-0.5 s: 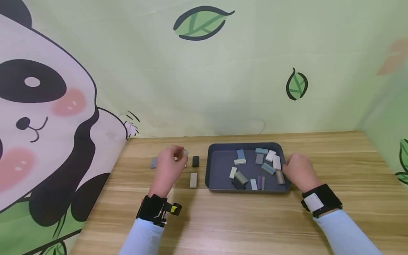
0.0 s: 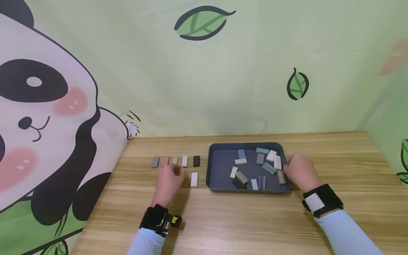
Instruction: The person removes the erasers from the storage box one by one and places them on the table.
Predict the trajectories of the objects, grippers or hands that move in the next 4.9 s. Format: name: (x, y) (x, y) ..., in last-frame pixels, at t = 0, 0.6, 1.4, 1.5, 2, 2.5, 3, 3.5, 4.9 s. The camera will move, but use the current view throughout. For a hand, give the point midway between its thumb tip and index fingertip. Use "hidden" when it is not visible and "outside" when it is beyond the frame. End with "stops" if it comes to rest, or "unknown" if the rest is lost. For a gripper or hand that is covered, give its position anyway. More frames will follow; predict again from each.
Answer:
gray-green eraser: (242, 178) (242, 178) (242, 178) (242, 178) (242, 178) (246, 178) (245, 178) (242, 178) (171, 162)
left hand: (183, 168) (184, 170) (190, 155) (198, 152) (241, 165) (244, 175) (241, 175) (238, 174) (174, 158)

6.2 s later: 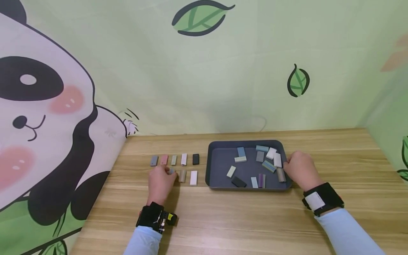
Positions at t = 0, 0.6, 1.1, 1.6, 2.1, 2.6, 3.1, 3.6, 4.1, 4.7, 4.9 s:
pale green eraser: (231, 171) (231, 171) (231, 171) (231, 171) (233, 168) (231, 169) (227, 170) (217, 161) (174, 157) (161, 169) (163, 170)
left hand: (174, 168) (182, 155) (215, 150) (226, 159) (229, 165) (226, 167) (222, 168) (215, 160) (177, 154) (164, 166) (164, 167)

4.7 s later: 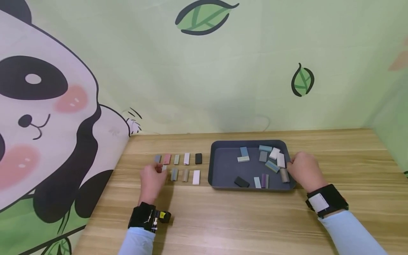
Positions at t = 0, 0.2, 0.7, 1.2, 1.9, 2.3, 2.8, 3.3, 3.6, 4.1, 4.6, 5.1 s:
black eraser: (242, 182) (242, 182) (242, 182) (242, 182) (242, 182) (242, 182) (242, 182) (245, 179) (242, 177) (227, 164) (200, 154) (165, 154)
left hand: (166, 165) (167, 166) (167, 168) (171, 161) (217, 154) (234, 166) (241, 173) (241, 175) (238, 173) (227, 161) (200, 152) (170, 152)

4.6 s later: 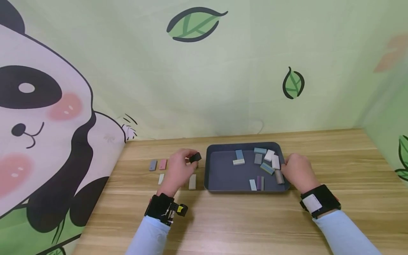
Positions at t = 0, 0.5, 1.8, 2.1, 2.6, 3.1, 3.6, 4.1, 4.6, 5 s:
black eraser: (195, 157) (160, 159) (151, 175) (151, 176) (151, 177) stops
left hand: (196, 155) (165, 156) (154, 172) (155, 173) (155, 173) (158, 165) (178, 154) (203, 158) (204, 162) (203, 163)
right hand: (278, 166) (278, 166) (277, 166) (277, 166) (277, 166) (276, 166) (275, 165) (266, 156) (246, 160) (229, 159)

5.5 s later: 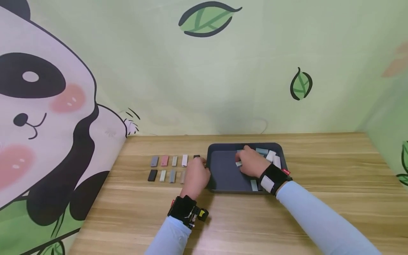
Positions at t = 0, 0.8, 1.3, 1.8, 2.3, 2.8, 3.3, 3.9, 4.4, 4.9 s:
pale green eraser: (239, 164) (243, 172) (263, 154) (294, 150) (296, 156) stops
right hand: (233, 162) (240, 169) (257, 153) (286, 147) (288, 152) (287, 154) (288, 154) (275, 142) (242, 150) (231, 154)

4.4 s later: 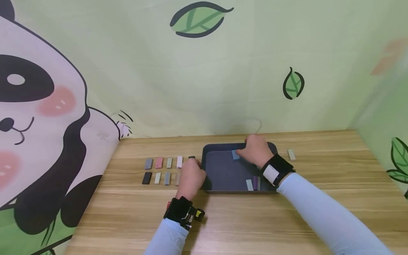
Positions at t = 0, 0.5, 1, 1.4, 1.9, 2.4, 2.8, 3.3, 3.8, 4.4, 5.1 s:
blue eraser: (235, 154) hidden hidden hidden hidden (258, 149) (291, 140) (301, 147) (300, 149) (300, 151) (303, 156)
right hand: (237, 150) (226, 154) (226, 154) (227, 157) (233, 161) (255, 150) (283, 142) (292, 148) (291, 151) (291, 153) (287, 140)

